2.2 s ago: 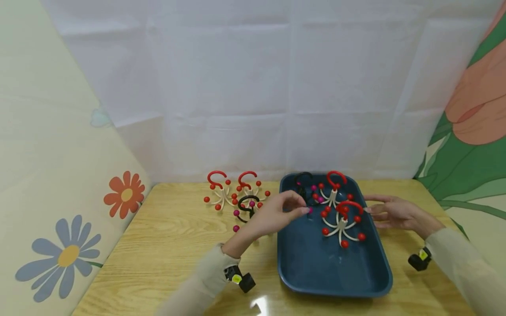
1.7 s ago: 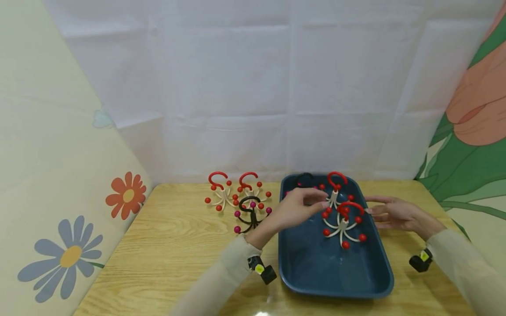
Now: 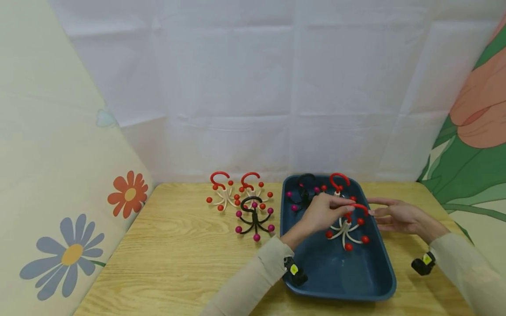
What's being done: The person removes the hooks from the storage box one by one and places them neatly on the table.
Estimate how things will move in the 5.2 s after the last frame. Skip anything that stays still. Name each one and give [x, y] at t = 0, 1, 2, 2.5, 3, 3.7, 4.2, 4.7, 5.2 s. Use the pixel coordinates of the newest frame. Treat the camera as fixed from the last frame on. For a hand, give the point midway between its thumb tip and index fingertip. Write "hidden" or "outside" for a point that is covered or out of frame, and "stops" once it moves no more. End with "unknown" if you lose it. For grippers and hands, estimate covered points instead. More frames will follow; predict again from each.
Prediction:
cream multi-prong hanger with red hook and balls: [346, 226] [348, 223] [344, 214] [326, 201] [287, 183] [235, 189] [213, 196] [214, 208] [216, 215]
left hand: [336, 205] [335, 201] [329, 190] [310, 178] [268, 159] [211, 165] [190, 175] [193, 189] [195, 195]

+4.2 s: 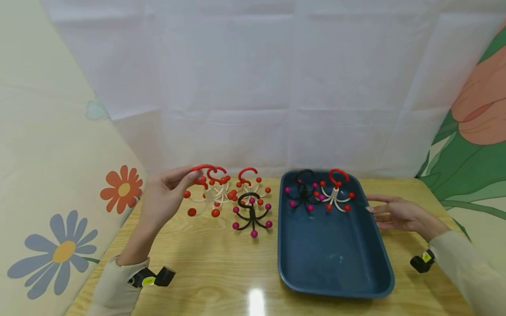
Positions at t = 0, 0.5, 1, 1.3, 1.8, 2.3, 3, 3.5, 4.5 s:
cream multi-prong hanger with red hook and balls: [210, 193] [210, 205] [213, 212] stops
left hand: [186, 171] [188, 185] [191, 192] [192, 192] [192, 193] [190, 193] [198, 183] [214, 172] [270, 169]

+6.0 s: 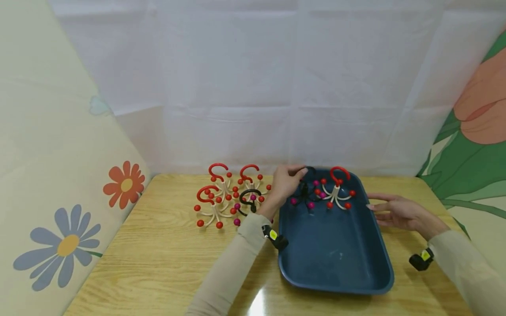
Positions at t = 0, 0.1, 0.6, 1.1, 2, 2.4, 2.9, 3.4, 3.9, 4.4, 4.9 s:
black multi-prong hanger with pink balls: [304, 188] [305, 188] [304, 188] [304, 186] [302, 178] [295, 182] [276, 193] [260, 213] [251, 231] [243, 236] [246, 240]
left hand: [290, 168] [291, 168] [291, 169] [291, 165] [287, 155] [280, 157] [259, 165] [244, 187] [235, 207] [227, 212] [230, 217]

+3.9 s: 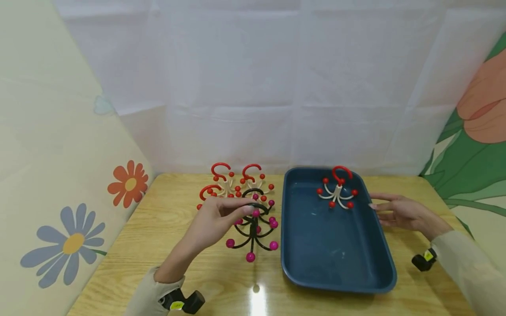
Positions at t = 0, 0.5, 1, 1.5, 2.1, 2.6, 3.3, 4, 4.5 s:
black multi-prong hanger with pink balls: [254, 229] [245, 234] [249, 239] stops
left hand: [238, 205] [230, 211] [233, 216] [234, 216] [230, 217] [232, 214] [245, 193] [278, 160] [298, 141]

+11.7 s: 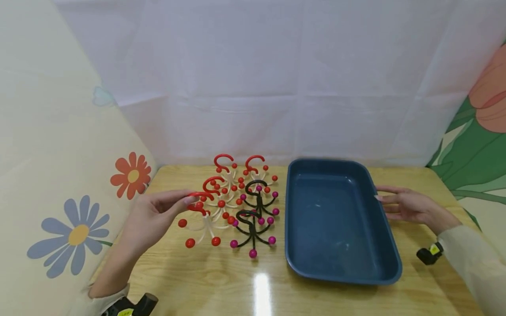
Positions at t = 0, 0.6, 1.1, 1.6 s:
cream multi-prong hanger with red hook and balls: [207, 219] [204, 226] [206, 229] [207, 230]
left hand: [182, 196] [183, 204] [183, 208] [183, 209]

